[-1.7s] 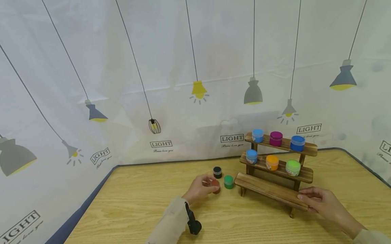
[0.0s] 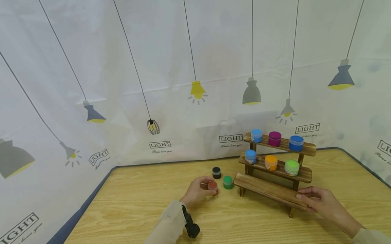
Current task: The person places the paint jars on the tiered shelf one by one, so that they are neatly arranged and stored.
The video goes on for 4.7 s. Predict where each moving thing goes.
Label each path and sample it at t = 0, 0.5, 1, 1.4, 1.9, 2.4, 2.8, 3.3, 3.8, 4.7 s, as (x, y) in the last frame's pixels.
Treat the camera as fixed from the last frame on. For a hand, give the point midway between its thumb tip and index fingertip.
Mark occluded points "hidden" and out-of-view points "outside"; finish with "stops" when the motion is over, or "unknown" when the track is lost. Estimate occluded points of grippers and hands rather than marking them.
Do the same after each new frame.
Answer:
red-brown paint jar: (213, 187) (210, 185) (228, 191) (248, 195) (274, 197) (284, 192) (286, 192) stops
left hand: (215, 182) (212, 180) (230, 188) (249, 191) (274, 193) (285, 189) (287, 189) (287, 190) (287, 190) (266, 184)

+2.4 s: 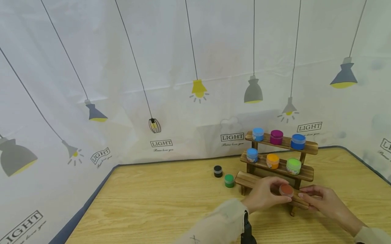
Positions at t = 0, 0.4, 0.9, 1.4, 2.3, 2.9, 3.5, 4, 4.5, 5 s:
left hand: (286, 188) (288, 188) (288, 189) (289, 188) (268, 182) (238, 172) (221, 165) (220, 164) (219, 165) (218, 168)

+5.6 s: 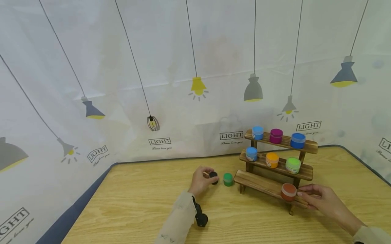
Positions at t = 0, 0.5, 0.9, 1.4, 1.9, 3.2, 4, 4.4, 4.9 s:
black paint jar: (213, 178) (213, 182) (213, 182) (213, 182) (213, 184) (250, 192) (263, 181) (266, 182) (267, 183)
left hand: (216, 172) (215, 176) (215, 176) (215, 176) (215, 178) (251, 186) (264, 177) (267, 178) (267, 180)

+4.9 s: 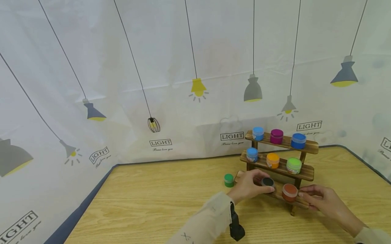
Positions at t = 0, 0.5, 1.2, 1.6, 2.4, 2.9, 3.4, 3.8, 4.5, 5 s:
left hand: (268, 180) (269, 181) (258, 179) (246, 179) (227, 177) (226, 175) (230, 174) (230, 175) (230, 175) (227, 176)

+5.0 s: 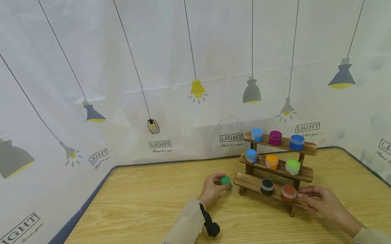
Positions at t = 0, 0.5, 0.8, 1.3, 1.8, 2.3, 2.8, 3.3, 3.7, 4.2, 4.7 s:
dark green paint jar: (225, 182) (222, 185) (223, 183) (230, 179) (245, 177) stops
left hand: (227, 177) (223, 179) (225, 177) (233, 174) (247, 173) (246, 174) (247, 175) (247, 175) (247, 174) (247, 175) (237, 176)

